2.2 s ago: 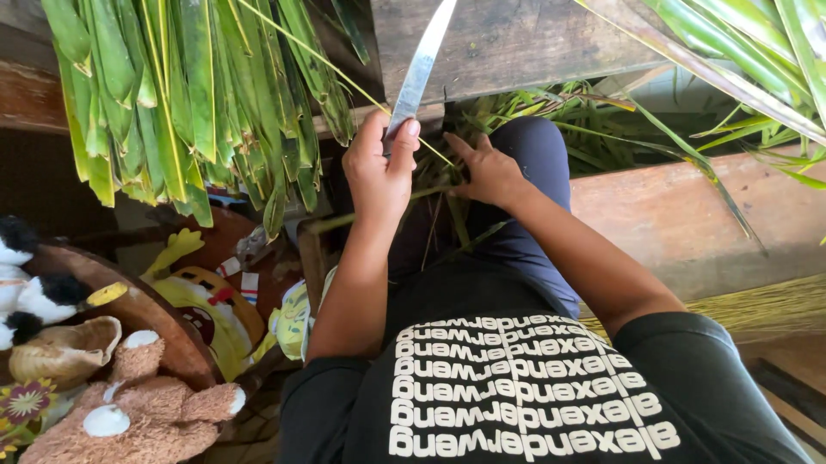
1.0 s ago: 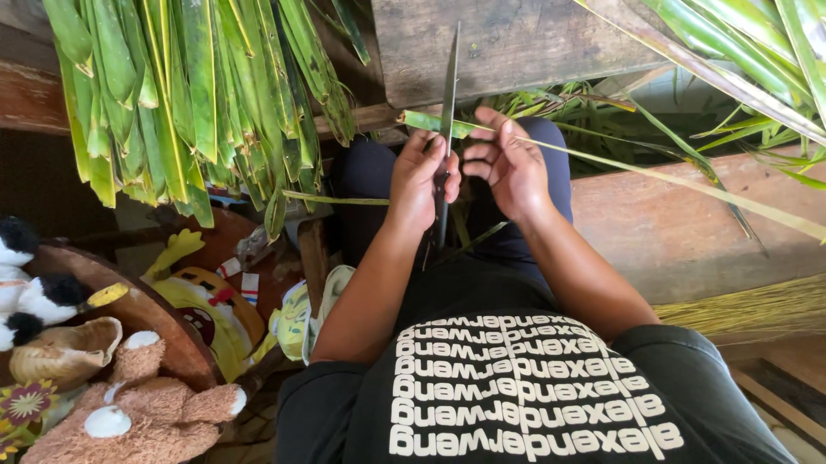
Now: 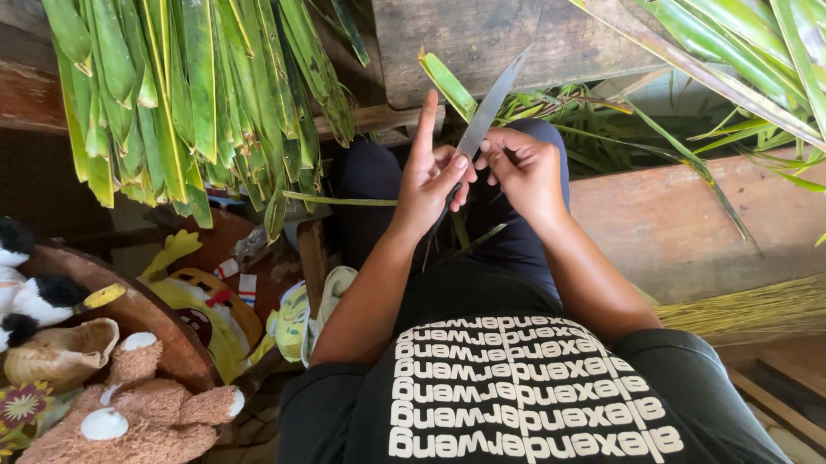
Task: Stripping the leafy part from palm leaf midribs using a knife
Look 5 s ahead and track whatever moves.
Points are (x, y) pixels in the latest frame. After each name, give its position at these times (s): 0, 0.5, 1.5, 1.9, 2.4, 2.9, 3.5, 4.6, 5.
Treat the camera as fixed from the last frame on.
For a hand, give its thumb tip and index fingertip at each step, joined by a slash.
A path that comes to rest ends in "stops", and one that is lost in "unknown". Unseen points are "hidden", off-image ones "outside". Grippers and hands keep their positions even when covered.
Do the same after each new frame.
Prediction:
knife with black handle: (470, 142) (459, 138) (412, 113) (474, 133) (483, 134) (445, 123) (422, 118) (433, 126) (490, 153)
palm leaf midrib: (488, 137) (479, 142) (475, 153) (498, 135) (493, 145) (477, 145) (475, 146) (479, 150) (482, 138)
left hand: (464, 157)/(427, 96) (453, 150)/(413, 93) (406, 123)/(397, 89) (462, 158)/(424, 95) (469, 160)/(440, 102) (442, 137)/(397, 85) (422, 131)/(398, 89) (430, 139)/(420, 102) (483, 166)/(477, 123)
right hand: (486, 145)/(476, 140) (478, 148)/(470, 141) (486, 164)/(478, 161) (499, 148)/(493, 142) (490, 148)/(486, 147) (482, 155)/(475, 150) (482, 156)/(476, 152) (492, 159)/(484, 153) (497, 151)/(493, 154)

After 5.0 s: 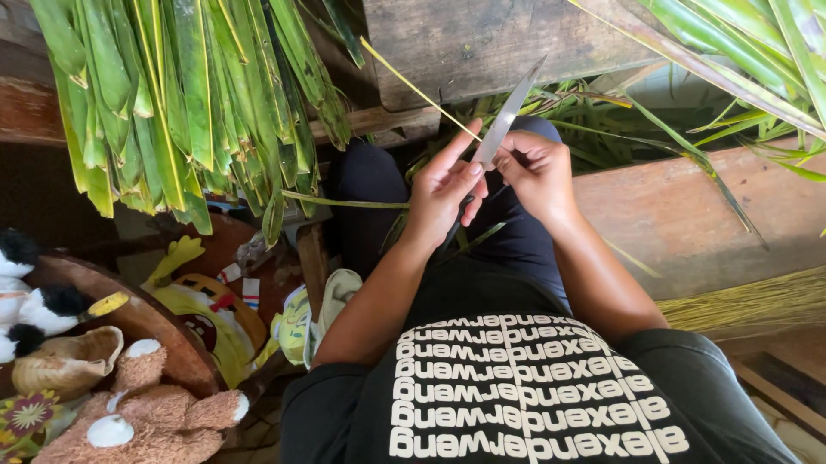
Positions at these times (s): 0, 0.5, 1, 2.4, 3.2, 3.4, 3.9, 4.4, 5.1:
knife with black handle: (485, 152) (473, 149) (463, 149) (437, 134) (453, 137) (443, 133) (419, 123) (409, 121) (478, 143)
left hand: (479, 166)/(472, 123) (469, 162)/(462, 121) (460, 162)/(449, 120) (436, 149)/(424, 114) (452, 152)/(439, 118) (441, 146)/(429, 116) (418, 130)/(398, 101) (410, 130)/(393, 102) (472, 158)/(465, 121)
right hand: (493, 150)/(489, 153) (488, 151)/(484, 151) (492, 147)/(488, 143) (481, 146)/(478, 137) (478, 142)/(472, 140) (479, 145)/(473, 142) (482, 152)/(476, 150) (480, 150)/(474, 148) (491, 134)/(488, 137)

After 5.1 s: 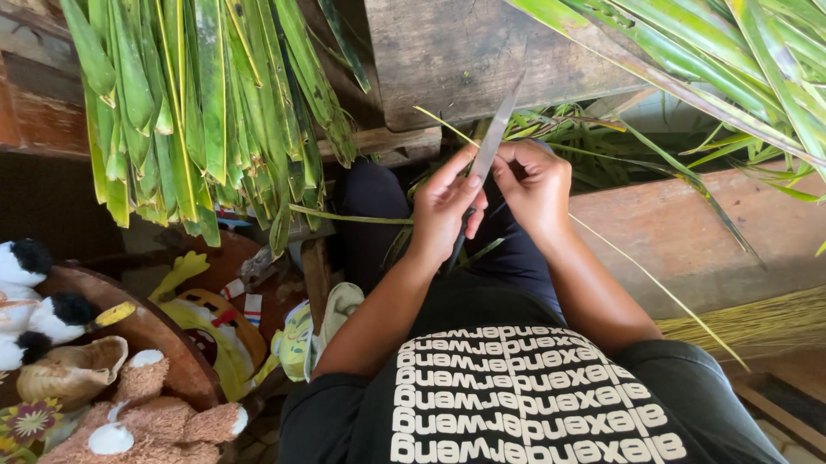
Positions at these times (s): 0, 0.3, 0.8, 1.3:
knife with black handle: (481, 165) (463, 160) (392, 136) (428, 147)
palm leaf midrib: (496, 155) (486, 155) (491, 162) (477, 172)
left hand: (476, 179)/(470, 144) (461, 173)/(453, 140) (389, 143)/(374, 116) (427, 165)/(421, 129)
right hand: (495, 158)/(492, 161) (491, 160)/(490, 160) (495, 168)/(492, 171) (485, 185)/(479, 175)

